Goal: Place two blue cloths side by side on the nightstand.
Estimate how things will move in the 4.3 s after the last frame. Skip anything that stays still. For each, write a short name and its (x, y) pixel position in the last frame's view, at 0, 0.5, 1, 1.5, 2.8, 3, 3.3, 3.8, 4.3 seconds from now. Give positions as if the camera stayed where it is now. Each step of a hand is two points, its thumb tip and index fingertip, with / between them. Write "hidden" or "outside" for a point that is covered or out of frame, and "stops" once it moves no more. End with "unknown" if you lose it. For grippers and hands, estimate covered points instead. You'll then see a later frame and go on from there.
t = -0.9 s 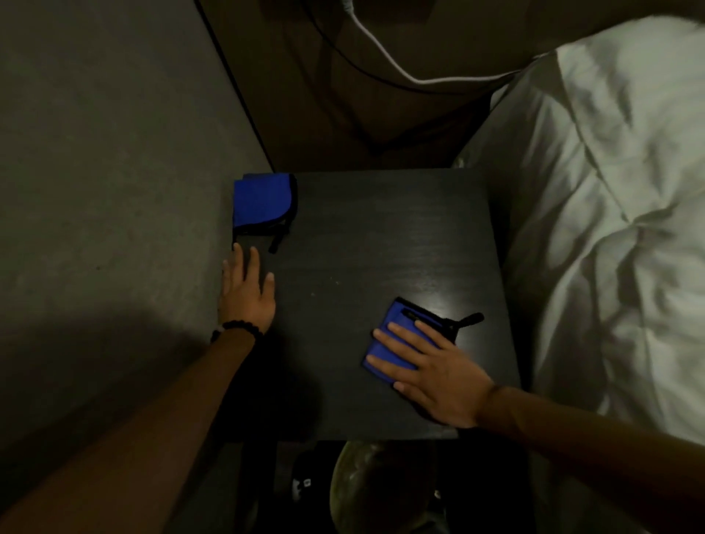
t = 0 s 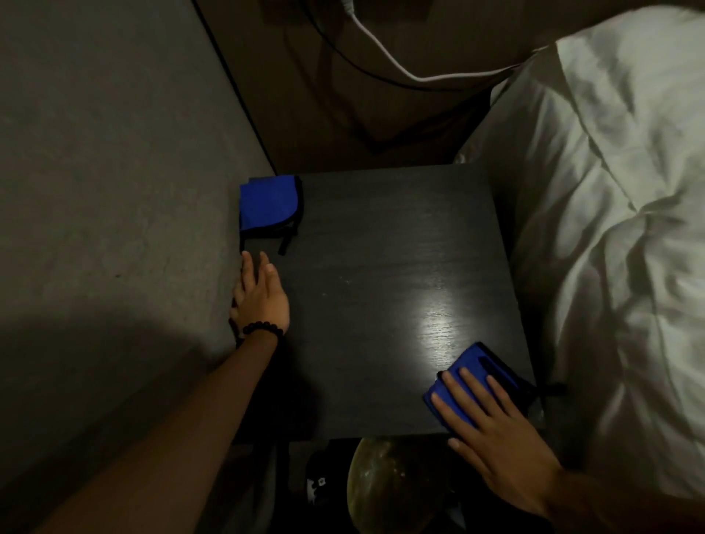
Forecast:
folded blue cloth with black trim: (479, 389) (366, 389) (286, 388) (271, 388) (396, 206) (413, 199) (448, 198) (449, 199) (396, 183)
left hand: (267, 264)/(258, 250) (258, 263)/(255, 249) (259, 265)/(258, 250) (246, 254)/(250, 246) (287, 234)/(263, 210) (288, 235)/(264, 209) (287, 234)/(265, 205) (287, 217)/(268, 196) (274, 214)/(256, 192)
right hand: (453, 437)/(440, 393) (351, 460)/(327, 405) (294, 470)/(258, 418) (275, 428)/(240, 411) (373, 223)/(374, 192) (389, 211)/(393, 181) (419, 205)/(429, 177) (419, 217)/(445, 185) (373, 203)/(381, 169)

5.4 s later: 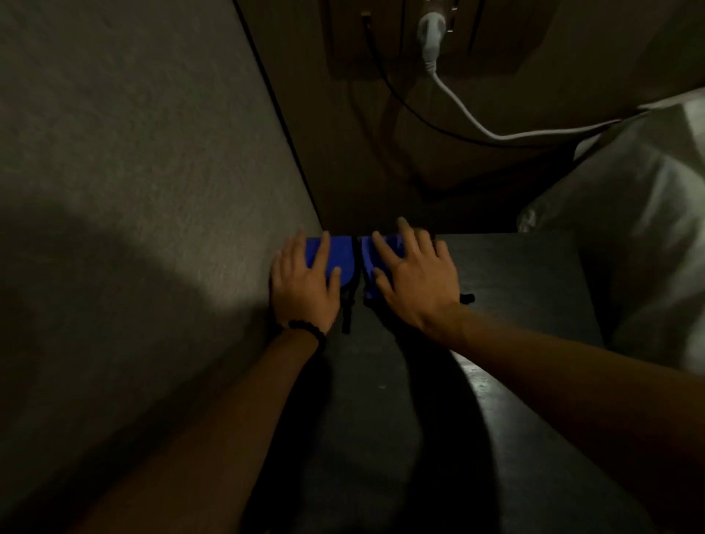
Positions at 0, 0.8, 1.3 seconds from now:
folded blue cloth with black trim: (394, 268) (414, 266) (413, 261)
left hand: (334, 267)/(320, 234) (360, 267)/(346, 234) (364, 266)/(355, 233)
right hand: (374, 269)/(379, 232) (399, 276)/(399, 238) (373, 264)/(377, 228)

